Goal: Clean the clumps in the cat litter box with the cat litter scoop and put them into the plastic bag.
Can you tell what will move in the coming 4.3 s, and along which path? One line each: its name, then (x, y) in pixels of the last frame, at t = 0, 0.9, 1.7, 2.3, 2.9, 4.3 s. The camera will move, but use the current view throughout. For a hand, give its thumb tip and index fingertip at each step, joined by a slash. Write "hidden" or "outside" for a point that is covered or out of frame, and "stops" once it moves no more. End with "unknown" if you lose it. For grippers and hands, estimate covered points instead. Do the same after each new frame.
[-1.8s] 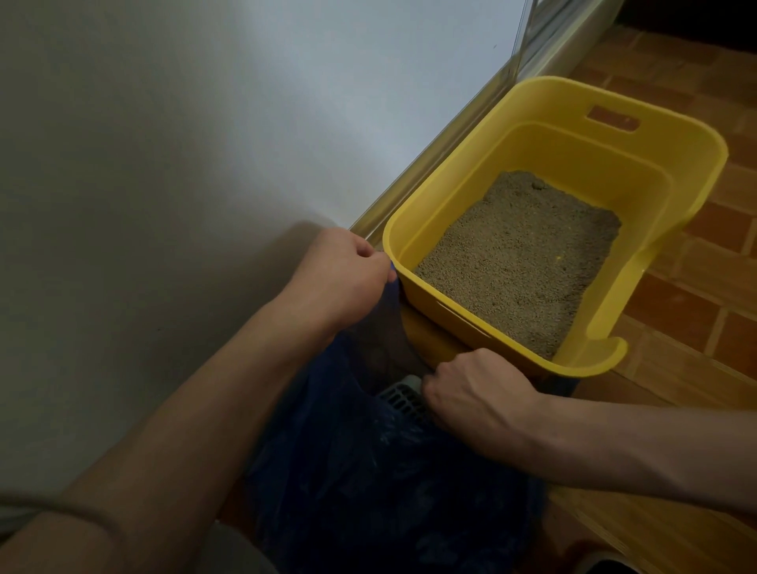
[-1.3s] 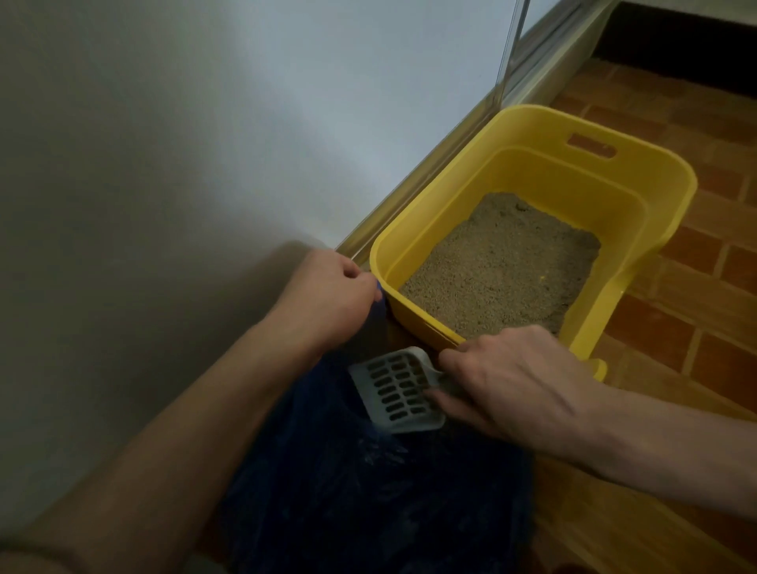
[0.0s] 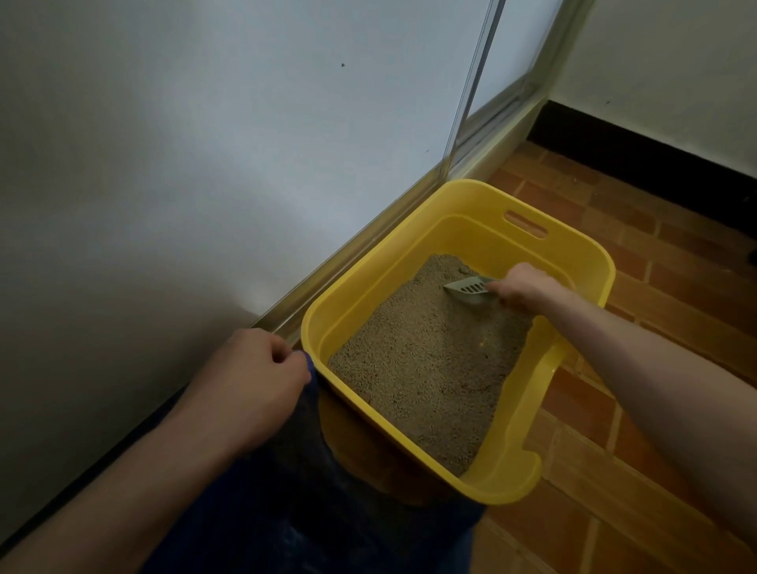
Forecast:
pale green slotted litter scoop: (478, 289) (459, 273) (447, 315) (436, 339) (357, 446) (308, 495)
blue plastic bag: (310, 515) (304, 506) (297, 539) (294, 559) outside outside
left hand: (302, 354)/(296, 379) (290, 357)/(294, 383) (289, 361)/(294, 388) (286, 363)/(288, 392) (269, 366)/(277, 387) (279, 372)/(284, 386)
right hand: (486, 287)/(501, 301) (464, 277)/(476, 304) (462, 320)/(477, 349) (457, 342)/(477, 376) (385, 453)/(416, 464) (316, 495)/(333, 466)

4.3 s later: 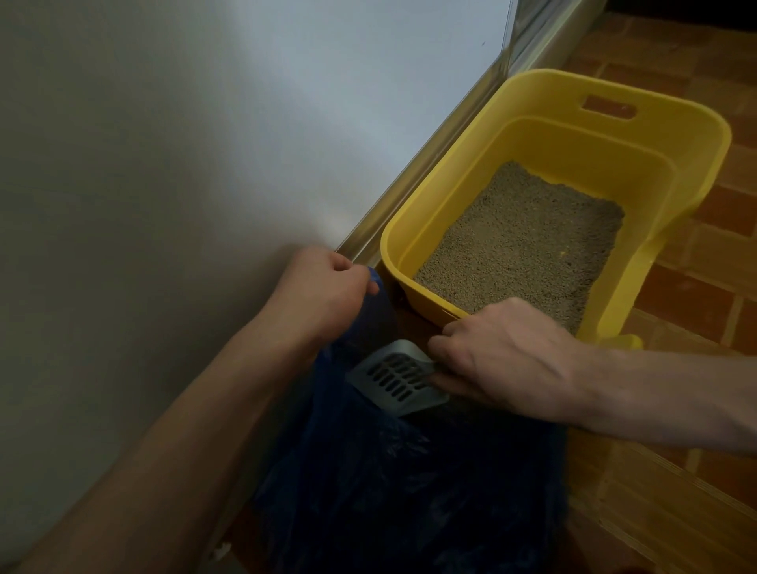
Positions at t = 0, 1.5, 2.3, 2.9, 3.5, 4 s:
pale green slotted litter scoop: (410, 376) (484, 284) (468, 277) (485, 273) (499, 252) (504, 254)
blue plastic bag: (408, 473) (432, 418) (433, 406) (434, 409) (430, 433) (422, 443)
right hand: (418, 373)/(428, 356) (486, 271)/(505, 255) (477, 270)/(504, 275) (500, 264)/(521, 277) (515, 244)/(539, 263) (537, 238)/(543, 269)

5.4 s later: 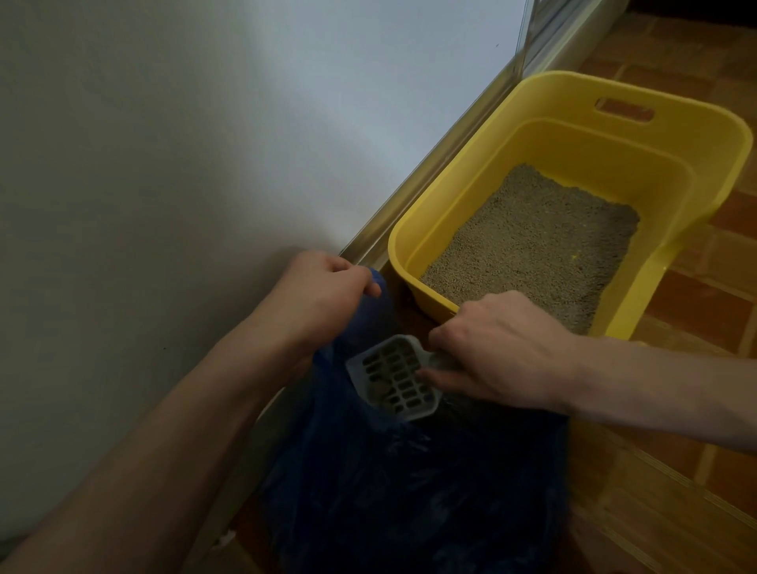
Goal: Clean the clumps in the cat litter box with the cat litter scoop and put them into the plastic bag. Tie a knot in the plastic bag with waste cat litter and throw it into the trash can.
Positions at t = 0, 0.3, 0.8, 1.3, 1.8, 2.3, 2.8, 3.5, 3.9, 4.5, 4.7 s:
pale green slotted litter scoop: (408, 375) (397, 397) (379, 388) (421, 355) (553, 258) (591, 286) (599, 286) (739, 289) stops
blue plastic bag: (414, 467) (410, 473) (409, 472) (412, 460) (416, 447) (422, 434) (422, 435) (397, 488) (398, 495) (408, 496) (428, 495)
left hand: (370, 284)/(379, 293) (372, 282)/(379, 293) (368, 279)/(380, 292) (368, 278)/(376, 291) (373, 272)/(386, 294) (387, 279)/(394, 300) (386, 268)/(390, 292) (340, 289)/(334, 316) (343, 285)/(339, 310) (377, 284)/(361, 288) (349, 255)/(339, 275)
right hand: (413, 368)/(437, 357) (399, 400)/(417, 387) (406, 385)/(405, 376) (430, 355)/(452, 344) (566, 252)/(591, 270) (603, 285)/(620, 278) (619, 285)/(630, 253) (557, 465)/(514, 417) (551, 438)/(552, 430) (578, 392)/(519, 358) (572, 275)/(540, 244)

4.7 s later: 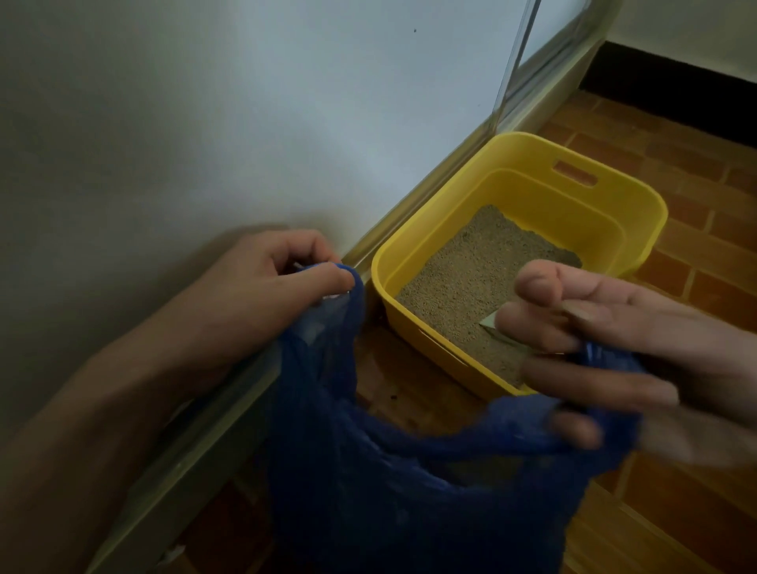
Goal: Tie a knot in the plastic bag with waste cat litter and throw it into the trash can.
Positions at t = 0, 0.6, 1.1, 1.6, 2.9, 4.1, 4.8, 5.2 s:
blue plastic bag: (420, 485) (483, 406) (584, 392) (702, 395) (628, 403) (643, 333) (665, 281) (561, 310)
left hand: (355, 276)/(342, 293) (425, 104)/(415, 135) (534, 29)/(588, 99) (660, 107)/(715, 138) (693, 188)/(716, 208) (701, 71)/(730, 24) (520, 4)/(493, 132) (424, 154)/(421, 229)
right hand: (544, 313)/(524, 288) (467, 153)/(460, 134) outside/(618, 31) outside outside (682, 48)/(654, 39) outside outside

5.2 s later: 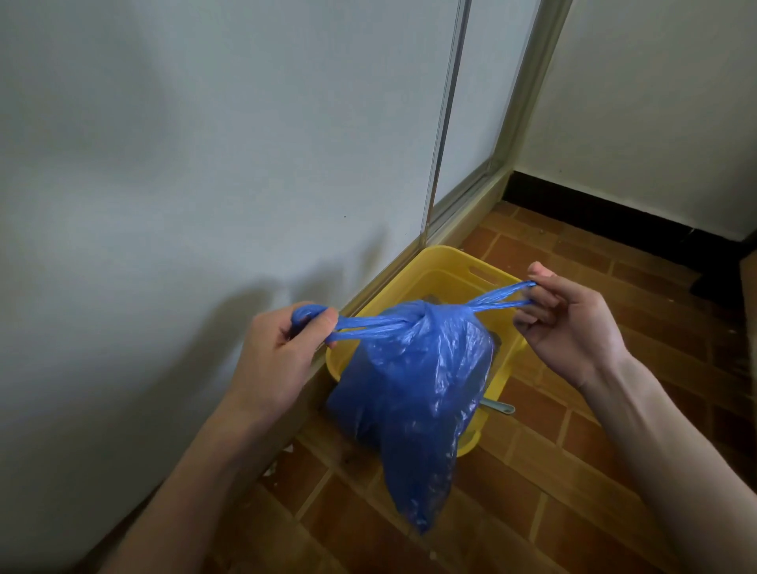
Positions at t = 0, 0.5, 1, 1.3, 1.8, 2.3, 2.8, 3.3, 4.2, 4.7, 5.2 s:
blue plastic bag: (414, 391) (401, 399) (392, 411) (392, 412) (397, 428) (367, 393) (347, 256) hidden hidden hidden hidden
left hand: (331, 311)/(329, 350) (313, 332)/(315, 366) (315, 311)/(309, 345) (319, 288)/(322, 324) (410, 304)/(419, 317) (388, 279)/(398, 277) (375, 173)/(392, 171) unknown
right hand: (531, 280)/(535, 273) (528, 306)/(531, 304) (504, 327)/(504, 336) (513, 300)/(523, 328) (444, 291)/(418, 301) (407, 289)/(394, 272) (387, 189)/(391, 203) unknown

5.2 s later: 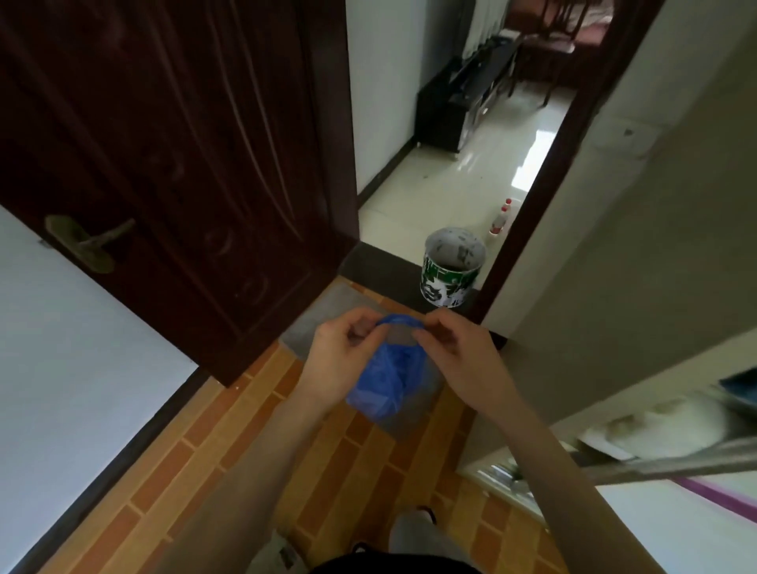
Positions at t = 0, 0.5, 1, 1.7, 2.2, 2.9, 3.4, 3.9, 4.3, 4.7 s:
blue plastic bag: (387, 376) (368, 268) (388, 193) (417, 150) (448, 161) (452, 218) (449, 238) (468, 212) stops
left hand: (383, 325)/(388, 324) (365, 235)/(370, 233) (389, 173)/(392, 172) (423, 135)/(425, 137) (452, 151)/(455, 151) (449, 215)/(452, 213) (446, 235)/(447, 234) (453, 200)/(457, 197) (471, 139)/(475, 138) (481, 112)/(491, 113)
right hand: (416, 337)/(417, 333) (387, 242)/(387, 239) (406, 175)/(408, 181) (437, 143)/(437, 142) (461, 158)/(462, 159) (459, 221)/(460, 220) (454, 238)/(455, 238) (459, 210)/(465, 210) (473, 153)/(484, 158) (487, 127)/(509, 133)

